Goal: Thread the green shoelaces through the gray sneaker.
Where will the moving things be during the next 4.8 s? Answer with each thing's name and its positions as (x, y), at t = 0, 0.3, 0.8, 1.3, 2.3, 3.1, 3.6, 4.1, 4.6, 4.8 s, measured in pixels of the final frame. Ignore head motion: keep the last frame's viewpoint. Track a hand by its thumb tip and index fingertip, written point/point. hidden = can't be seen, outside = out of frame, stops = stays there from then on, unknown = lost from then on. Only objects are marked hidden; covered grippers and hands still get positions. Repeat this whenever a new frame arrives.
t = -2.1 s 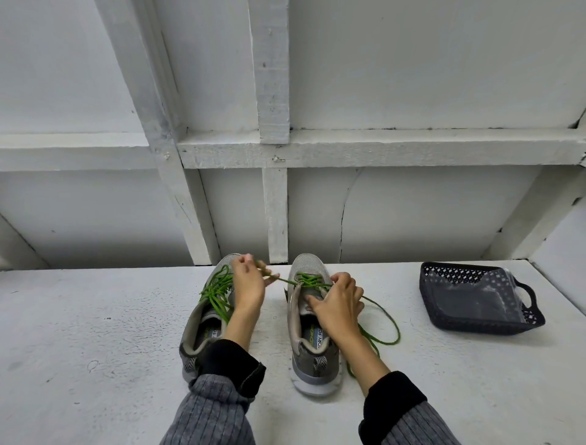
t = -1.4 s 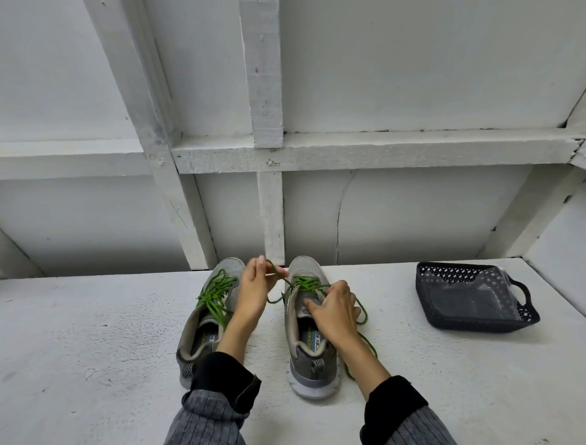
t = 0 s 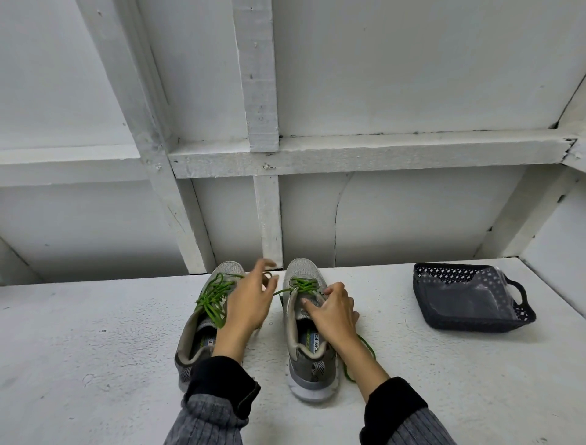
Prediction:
green shoelace: (302, 287) (303, 289) (305, 289) (289, 295) (294, 294) (307, 294) stops
left hand: (277, 274)/(275, 269) (285, 290)/(285, 294) (282, 289)/(278, 308) (231, 272)/(240, 269) (277, 267)/(287, 270) (297, 286)/(304, 285) (313, 297)/(316, 295) (316, 295)/(318, 294) stops
right hand: (303, 296)/(323, 293) (322, 291)/(318, 301) (330, 287)/(328, 295) (313, 298)/(313, 290) (317, 298)/(320, 304) (315, 303)/(318, 305) (333, 303)/(323, 307) (329, 303)/(320, 301) (330, 300)/(324, 296) (327, 296)/(321, 298)

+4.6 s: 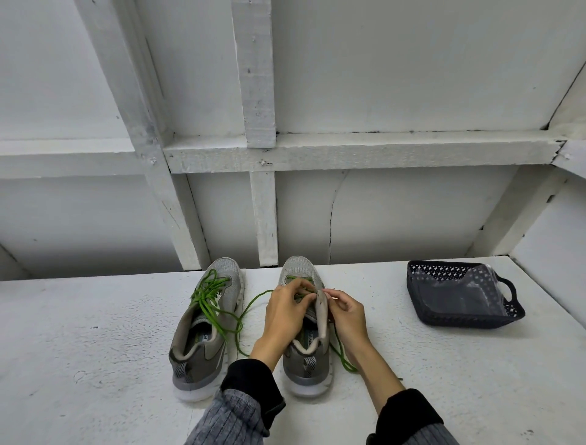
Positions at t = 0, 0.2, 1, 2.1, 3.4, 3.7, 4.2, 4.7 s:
green shoelace: (295, 292) (298, 291) (306, 292) (309, 290) (321, 307) (323, 307) (330, 311) (330, 315)
left hand: (315, 293)/(315, 290) (315, 294)/(314, 293) (301, 295)/(299, 279) (292, 298)/(289, 297) (290, 297)/(287, 300) (289, 296)/(285, 300) (286, 294)/(281, 299) (289, 299)/(288, 287)
right hand: (325, 297)/(319, 292) (322, 293)/(316, 294) (330, 272)/(326, 276) (321, 293)/(314, 286) (331, 291)/(326, 286) (325, 291)/(322, 301) (345, 292)/(337, 296) (344, 316)/(332, 320)

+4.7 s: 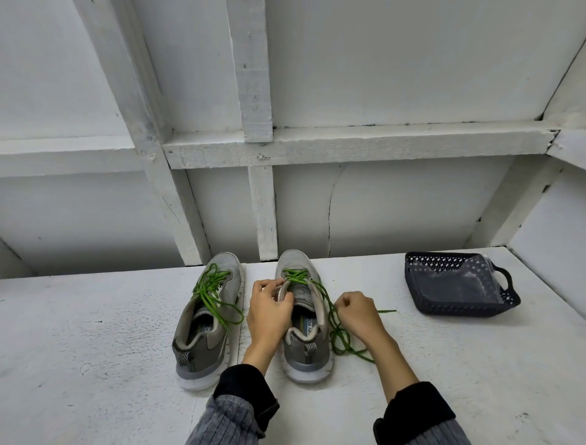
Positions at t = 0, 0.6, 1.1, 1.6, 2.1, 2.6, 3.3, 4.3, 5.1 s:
green shoelace: (329, 306) (328, 304) (327, 297) (322, 287) (314, 282) (320, 283) (323, 289) (318, 281) (324, 283)
left hand: (289, 290)/(287, 279) (289, 291)/(289, 280) (299, 269)/(301, 270) (284, 260)/(294, 264) (276, 245)/(280, 251) (280, 245)/(281, 263) (255, 256)/(256, 263) (289, 280)/(288, 282) (279, 278)/(284, 287)
right hand: (343, 306)/(331, 311) (336, 278)/(318, 269) (311, 260)/(313, 267) (327, 265)/(327, 273) (322, 267)/(318, 243) (348, 239)/(338, 247) (378, 281)/(367, 288) (305, 272)/(303, 271) (289, 278)/(290, 276)

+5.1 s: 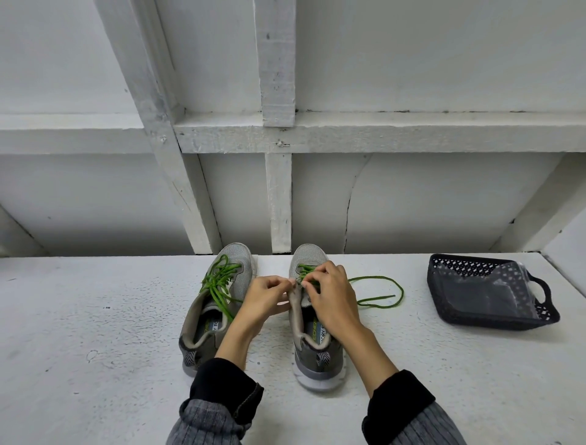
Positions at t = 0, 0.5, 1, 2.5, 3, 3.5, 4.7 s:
gray sneaker: (316, 320) (316, 320) (317, 320) (316, 321) (315, 321) (318, 320) (340, 320)
green shoelace: (341, 284) (325, 280) (315, 277) (304, 276) (313, 276) (317, 277) (317, 282)
left hand: (293, 276)/(299, 286) (265, 258)/(271, 262) (287, 275)/(287, 282) (246, 248)/(251, 252) (294, 277)/(301, 274) (298, 277)/(301, 286) (272, 280)/(277, 281)
right hand: (304, 277)/(304, 274) (316, 287)/(328, 278) (320, 286)/(342, 284) (319, 288)/(336, 288) (337, 285)/(328, 283) (346, 275)/(343, 288) (341, 282)/(340, 270)

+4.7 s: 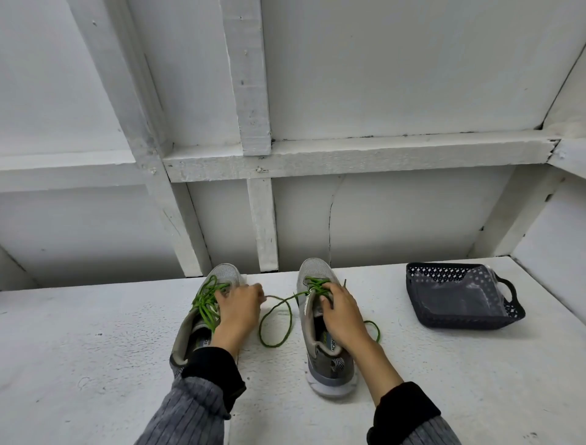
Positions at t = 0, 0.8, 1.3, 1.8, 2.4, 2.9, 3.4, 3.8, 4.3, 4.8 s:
gray sneaker: (324, 330) (324, 330) (323, 330) (323, 330) (325, 329) (326, 329) (326, 329) (325, 328) (307, 328) (304, 328)
green shoelace: (302, 295) (299, 293) (295, 280) (295, 292) (316, 288) (316, 289) (313, 290) (316, 290) (333, 299) (317, 295)
left hand: (259, 296)/(264, 297) (290, 280)/(287, 280) (272, 257)/(279, 244) (249, 238)/(255, 243) (310, 282)/(312, 287) (327, 289)/(325, 289) (331, 288)/(331, 292) (310, 300)/(308, 280) (291, 297)/(294, 287) (287, 300)/(284, 294)
right hand: (324, 294)/(323, 283) (303, 289)/(299, 279) (310, 269)/(305, 278) (302, 278)/(296, 277) (335, 301)/(340, 303) (345, 305)/(341, 303) (348, 298)/(340, 294) (340, 284)/(337, 287) (351, 232)/(346, 235) (324, 270)/(318, 278)

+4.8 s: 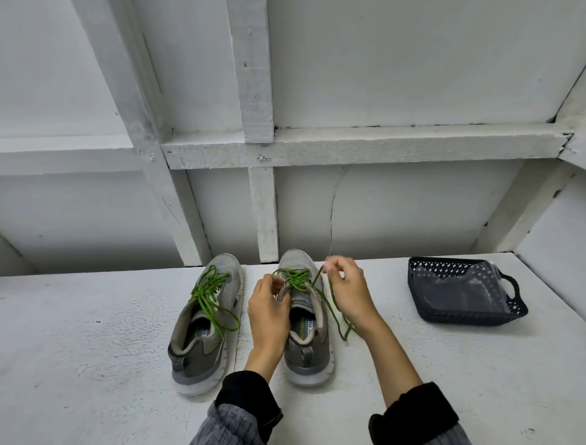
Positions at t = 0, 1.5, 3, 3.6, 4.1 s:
green shoelace: (318, 287) (336, 308) (340, 319) stops
right hand: (326, 262)/(320, 271) (349, 282)/(345, 288) (310, 292)/(307, 293) (298, 282)/(300, 276) (293, 282)/(293, 273)

